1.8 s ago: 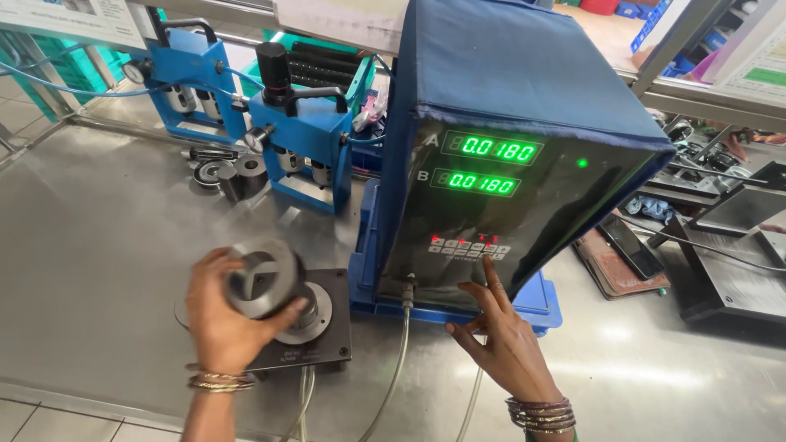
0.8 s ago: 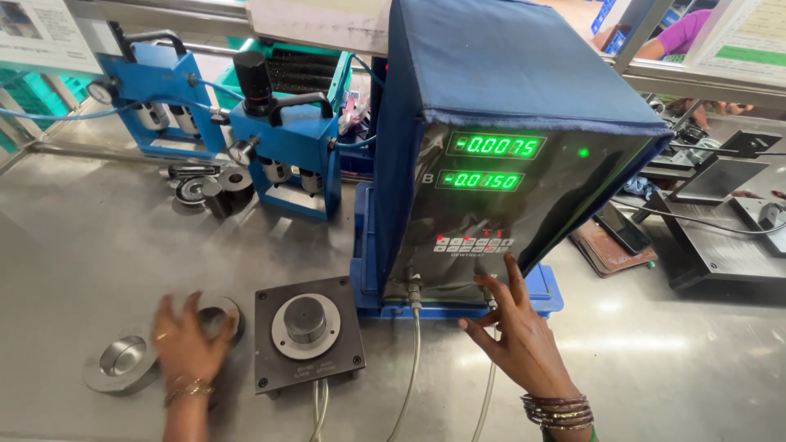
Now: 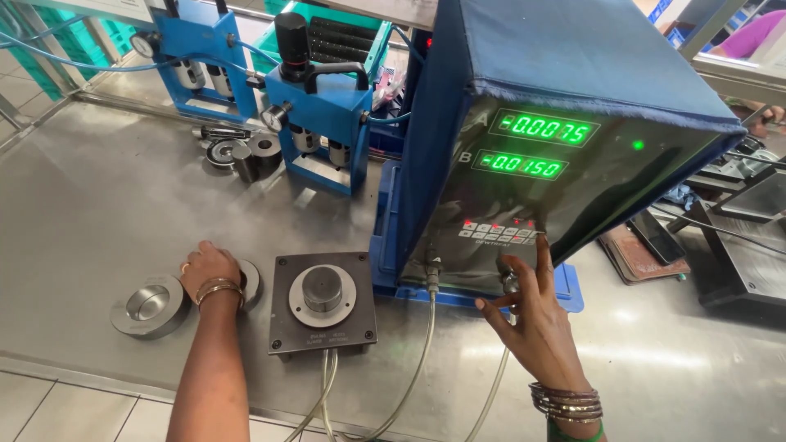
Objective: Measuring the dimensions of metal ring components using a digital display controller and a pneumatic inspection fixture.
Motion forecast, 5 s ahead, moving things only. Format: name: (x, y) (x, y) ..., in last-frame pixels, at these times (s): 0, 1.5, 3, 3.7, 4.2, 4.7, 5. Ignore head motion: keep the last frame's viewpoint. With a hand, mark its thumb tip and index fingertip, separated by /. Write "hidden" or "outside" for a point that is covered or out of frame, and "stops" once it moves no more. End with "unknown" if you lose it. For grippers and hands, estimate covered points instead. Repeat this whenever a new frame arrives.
steel master ring gauge: (233, 285) (239, 283) (228, 294) (224, 294) (220, 303) (227, 300) (231, 299)
left hand: (221, 249)/(209, 253) (271, 300)/(218, 275) (202, 294)/(210, 294) (217, 294)/(209, 289) (166, 316)/(194, 302) (159, 321)/(203, 297) (177, 313)/(204, 294)

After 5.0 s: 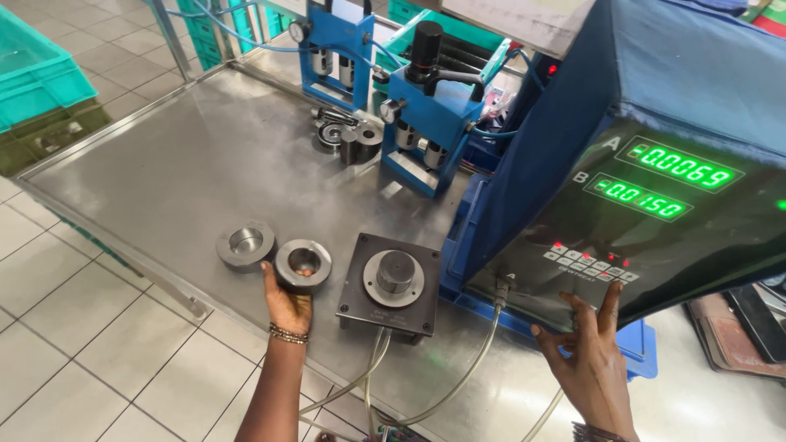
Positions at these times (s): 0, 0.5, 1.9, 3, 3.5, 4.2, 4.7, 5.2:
left hand: (259, 264)/(283, 255) (331, 272)/(271, 258) (326, 258)/(335, 243) stops

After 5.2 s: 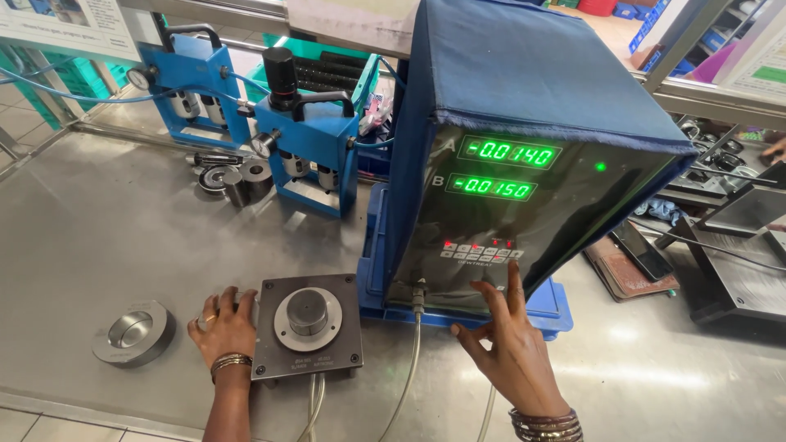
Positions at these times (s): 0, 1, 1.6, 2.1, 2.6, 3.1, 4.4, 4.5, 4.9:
right hand: (457, 328)/(476, 275) (460, 323)/(479, 273) (461, 324)/(480, 273) (458, 324)/(477, 275) (462, 324)/(480, 280) (464, 323)/(485, 279) (405, 341)/(412, 293) (408, 343)/(417, 295) (458, 330)/(477, 285)

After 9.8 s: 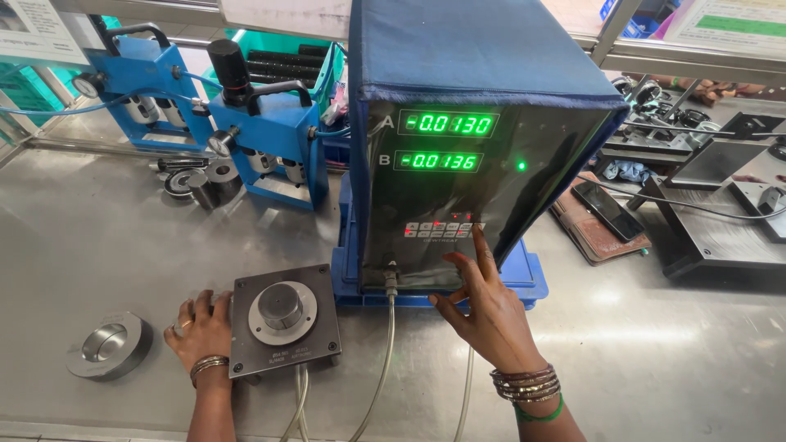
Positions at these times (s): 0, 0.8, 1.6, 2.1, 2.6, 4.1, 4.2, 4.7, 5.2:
steel master ring gauge: hidden (207, 338) (204, 331) (287, 294) (290, 301) (286, 307) stops
left hand: (223, 312)/(225, 294) (232, 336)/(216, 311) (231, 326)/(179, 310) (320, 310)/(290, 258) (318, 322)/(296, 268) (241, 285)/(260, 280) (242, 286)/(261, 281) (249, 286)/(260, 284) (251, 285)/(260, 284)
right hand: (432, 301)/(449, 256) (437, 298)/(454, 260) (443, 302)/(457, 262) (457, 314)/(469, 275) (456, 316)/(468, 271) (500, 267)/(505, 267) stops

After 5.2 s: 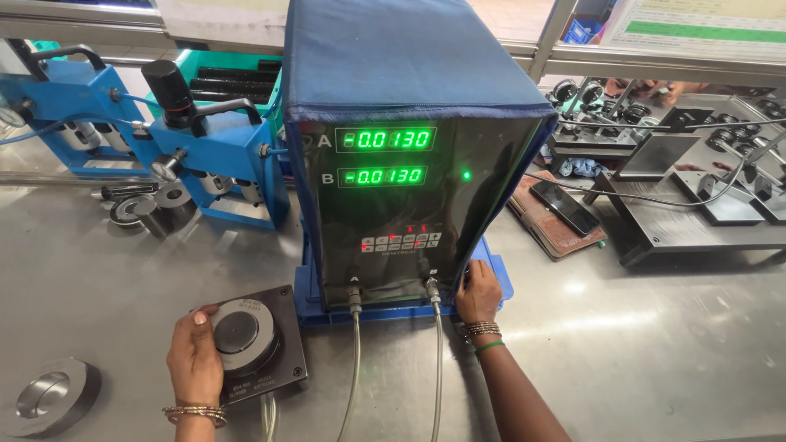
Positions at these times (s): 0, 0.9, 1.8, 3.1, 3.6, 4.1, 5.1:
right hand: (463, 272)/(466, 267) (463, 273)/(465, 266) (462, 273)/(465, 269) (461, 274)/(465, 268) (463, 274)/(465, 268) (462, 273)/(465, 270) (408, 254)/(490, 221)

